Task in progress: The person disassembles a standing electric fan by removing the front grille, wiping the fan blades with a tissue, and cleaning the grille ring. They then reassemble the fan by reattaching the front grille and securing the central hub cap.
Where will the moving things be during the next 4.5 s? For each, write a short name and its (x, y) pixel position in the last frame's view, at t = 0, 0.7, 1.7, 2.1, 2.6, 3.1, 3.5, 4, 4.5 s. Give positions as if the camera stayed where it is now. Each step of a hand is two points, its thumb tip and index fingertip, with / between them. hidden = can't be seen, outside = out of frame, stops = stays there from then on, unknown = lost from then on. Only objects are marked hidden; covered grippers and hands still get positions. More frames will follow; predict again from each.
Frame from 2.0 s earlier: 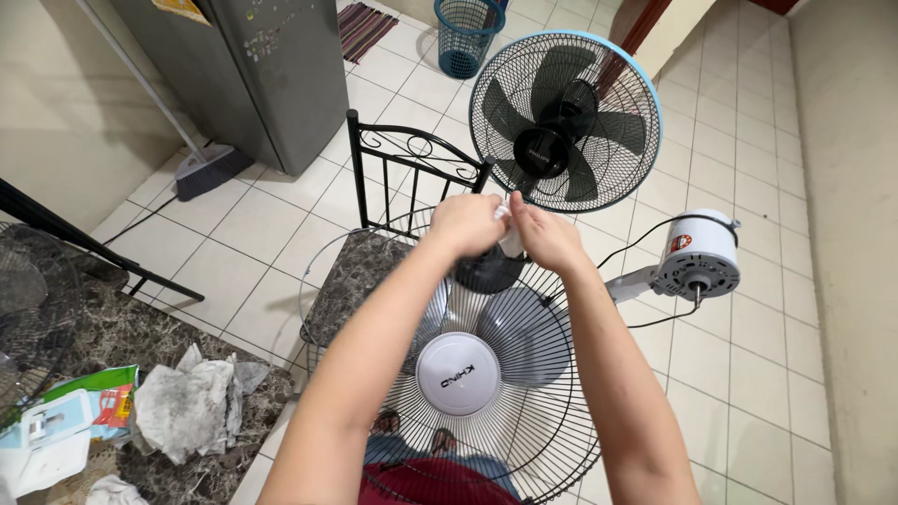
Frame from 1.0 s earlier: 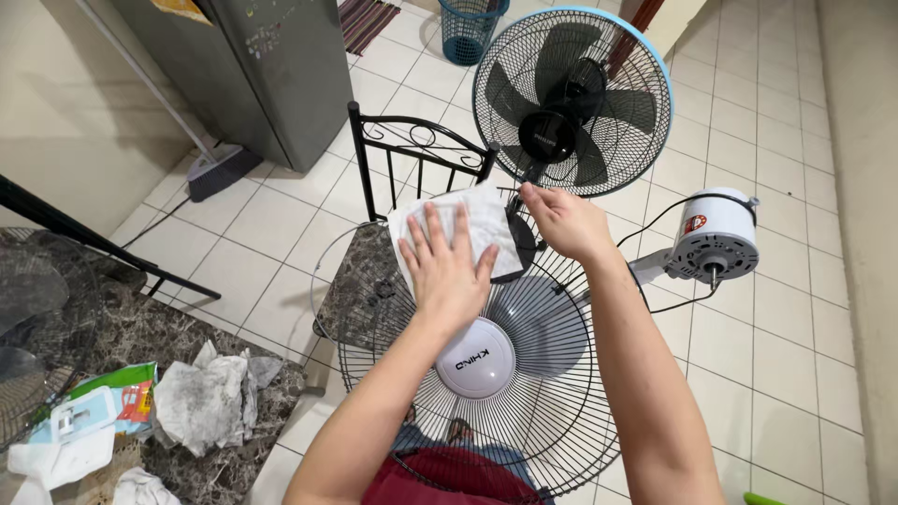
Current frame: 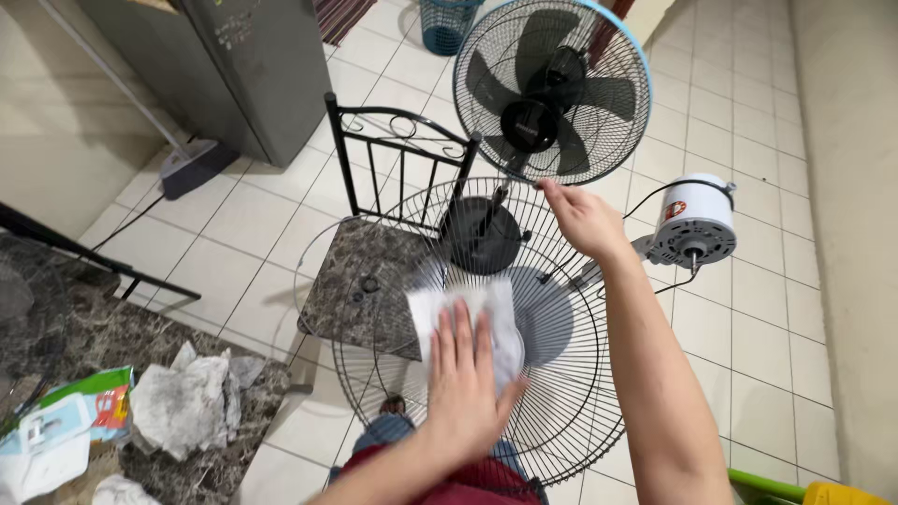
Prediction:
black wire fan grille with white hub: (480, 338) (486, 342) (502, 345) (505, 338) (506, 343) (512, 339) (449, 293) (468, 282) (469, 328)
white cleaning tissue: (466, 325) (460, 325) (379, 265) (450, 303) (436, 310) (390, 262) (352, 136) (504, 138) (494, 110)
left hand: (514, 374)/(476, 312) (511, 343)/(470, 294) (384, 270)/(388, 274) (504, 333)/(470, 282) (497, 347)/(468, 303) (386, 256)/(397, 267) (346, 107)/(334, 134) (508, 118)/(480, 141) (495, 46)/(490, 81)
right hand: (546, 186)/(548, 194) (543, 193)/(547, 194) (568, 200)/(572, 196) (569, 204)/(575, 194) (567, 206)/(572, 194) (576, 205)/(580, 192) (630, 226)/(609, 228) (559, 171)/(564, 165) (566, 161)/(578, 205)

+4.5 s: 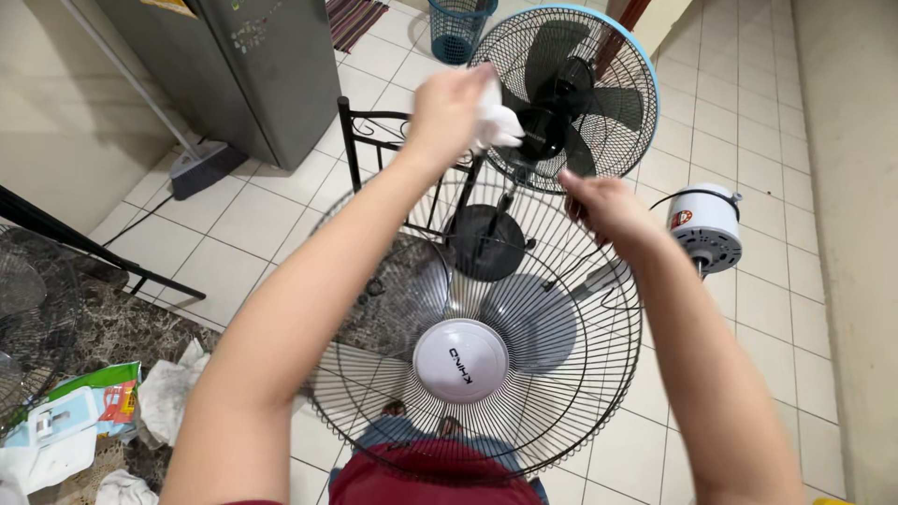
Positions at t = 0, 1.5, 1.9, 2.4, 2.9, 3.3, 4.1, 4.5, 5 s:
black wire fan grille with white hub: (469, 334) (453, 363) (459, 364) (456, 362) (461, 365) (465, 357) (465, 353) (472, 353) (474, 350)
white cleaning tissue: (495, 121) (460, 227) (454, 274) (445, 236) (406, 269) (433, 342) (388, 326) (422, 344) (413, 318)
left hand: (498, 59)/(491, 93) (496, 204)/(477, 163) (489, 282)/(486, 240) (461, 221)/(452, 224) (427, 249)/(408, 227) (457, 341)/(423, 306) (407, 326)/(375, 308) (454, 348)/(418, 313) (453, 328)/(413, 296)
right hand: (564, 170)/(575, 214) (533, 229)/(549, 263) (536, 232)/(550, 265) (531, 231)/(547, 263) (530, 230)/(548, 262) (533, 228)/(547, 259) (533, 229)/(549, 260) (541, 229)/(557, 259) (546, 230)/(561, 261)

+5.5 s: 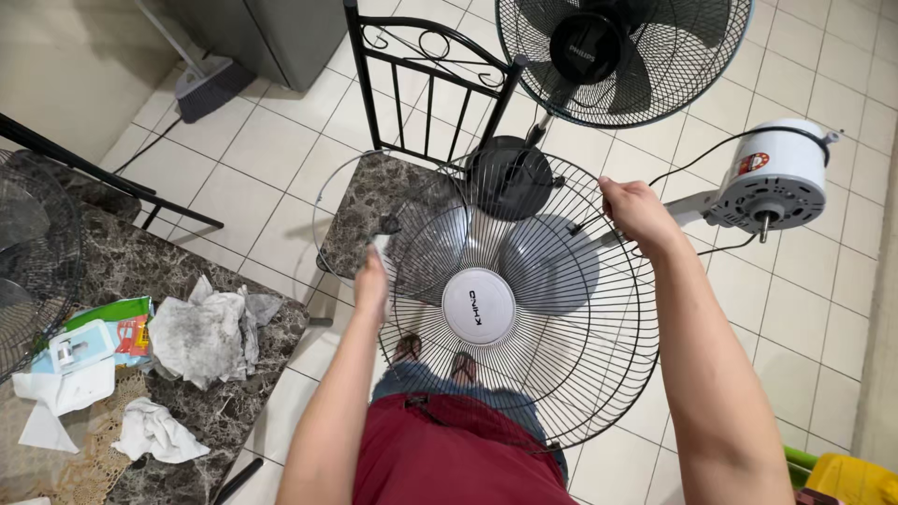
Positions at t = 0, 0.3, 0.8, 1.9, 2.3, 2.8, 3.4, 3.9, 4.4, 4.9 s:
black wire fan grille with white hub: (502, 302) (463, 277) (495, 315) (531, 317) (533, 317) (531, 320) (532, 324) (540, 315) (523, 224) (503, 256)
white cleaning tissue: (382, 252) (314, 171) (489, 107) (518, 319) (440, 198) (431, 175) (449, 163) (375, 218) (510, 380) (490, 244)
left hand: (370, 248)/(377, 267) (316, 166)/(316, 190) (477, 99)/(463, 123) (553, 361)/(532, 285) (492, 226)/(451, 177) (461, 173)/(427, 140) (447, 164)/(436, 172) (375, 217)/(392, 222) (522, 410)/(516, 397) (465, 278)/(487, 250)
right hand: (601, 176)/(612, 212) (634, 193)/(628, 226) (727, 239)/(707, 206) (627, 138)/(624, 138) (626, 146)/(628, 148) (631, 148)/(630, 147) (632, 158)/(634, 154) (676, 137)/(659, 141) (727, 171)/(711, 131) (716, 254)/(711, 175)

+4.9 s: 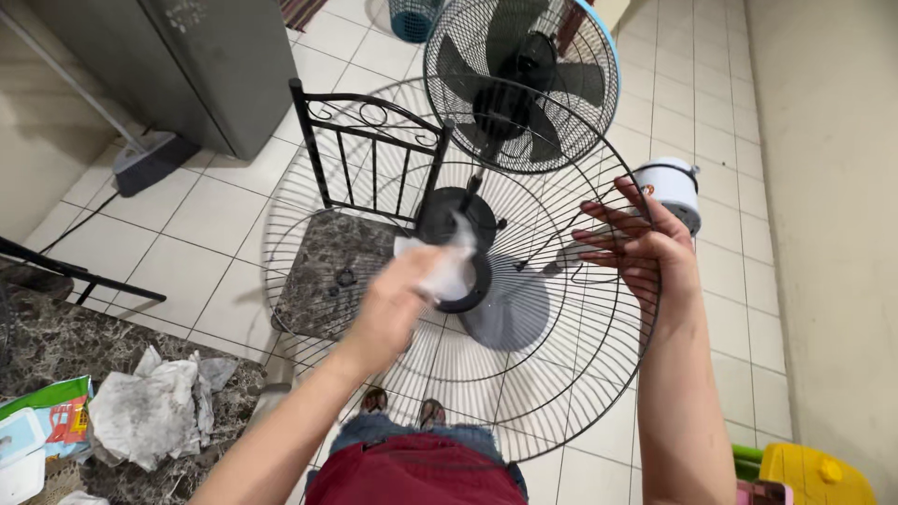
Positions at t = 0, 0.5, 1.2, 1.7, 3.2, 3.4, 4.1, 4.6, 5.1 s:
black wire fan grille with white hub: (457, 274) (406, 284) (444, 301) (424, 300) (447, 303) (461, 305) (500, 317) (483, 304) (485, 316)
white cleaning tissue: (442, 262) (514, 380) (488, 319) (497, 326) (467, 370) (418, 446) (371, 324) (376, 278) (382, 249)
left hand: (423, 296)/(441, 268) (507, 406)/(536, 382) (472, 318)/(492, 309) (502, 374)/(509, 323) (426, 372)/(470, 365) (362, 455)/(419, 443) (384, 368)/(384, 335) (395, 308)/(405, 273) (391, 270)/(400, 252)
right hand: (635, 250)/(621, 185) (571, 270)/(547, 211) (592, 202)/(568, 186) (559, 208)/(539, 192) (568, 200)/(546, 199) (588, 209)/(568, 207) (634, 241)/(616, 233) (620, 241)/(601, 226) (618, 256)/(602, 234)

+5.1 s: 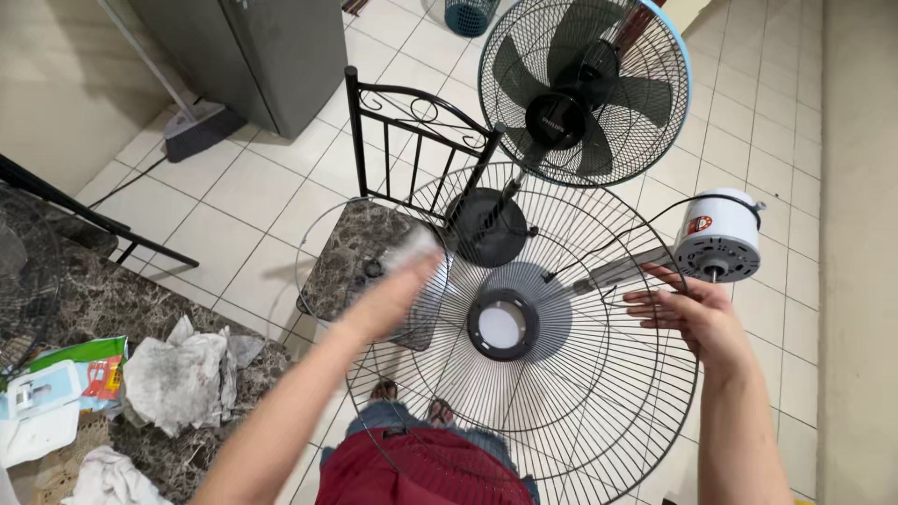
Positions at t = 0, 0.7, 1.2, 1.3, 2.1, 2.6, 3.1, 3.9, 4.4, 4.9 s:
black wire fan grille with white hub: (512, 332) (501, 331) (494, 324) (495, 327) (487, 322) (483, 310) (539, 349) (512, 331) (513, 336) (508, 328)
white cleaning tissue: (415, 251) (469, 282) (462, 230) (484, 271) (478, 161) (493, 171) (521, 274) (544, 223) (528, 272) (608, 254)
left hand: (422, 274)/(433, 256) (457, 301)/(482, 278) (441, 266)/(462, 249) (462, 299)/(478, 279) (455, 174)/(469, 158) (509, 201)/(524, 190) (523, 306)/(547, 290) (546, 240)/(559, 239) (521, 307)/(538, 301) (578, 246)/(613, 249)
right hand: (660, 290)/(644, 265) (652, 302)/(638, 272) (650, 311)/(634, 273) (650, 311)/(633, 274) (660, 323)/(637, 271) (659, 310)/(642, 255) (694, 284)/(655, 243) (676, 255)/(632, 211) (666, 248)/(630, 210) (679, 216)/(639, 206)

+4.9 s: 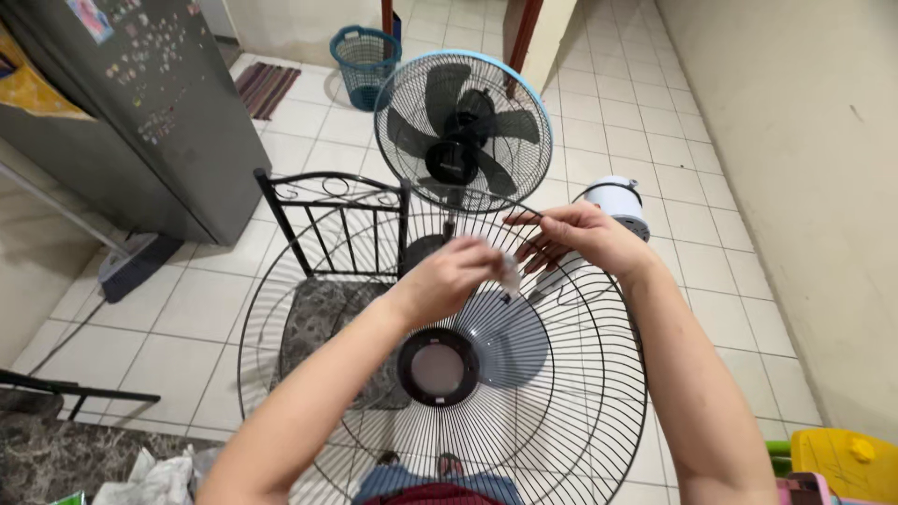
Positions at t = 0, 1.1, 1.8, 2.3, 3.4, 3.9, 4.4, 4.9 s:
black wire fan grille with white hub: (441, 369) (416, 369) (425, 366) (420, 359) (440, 321) (461, 381) (433, 315) (444, 343)
white cleaning tissue: (502, 272) (558, 286) (551, 311) (584, 341) (483, 403) (388, 320) (473, 294) (274, 244)
left hand: (477, 273)/(503, 267) (535, 301)/(546, 294) (534, 339)/(554, 332) (560, 364)/(571, 355) (478, 423)/(486, 404) (392, 323)/(400, 317) (469, 293)/(477, 279) (269, 253)/(275, 251)
right hand: (545, 221)/(517, 221) (500, 210)/(472, 218) (496, 206)/(473, 216) (498, 221)/(476, 218) (518, 251)/(521, 249) (502, 300)/(509, 299) (511, 308)/(514, 328) (641, 304)/(627, 330)

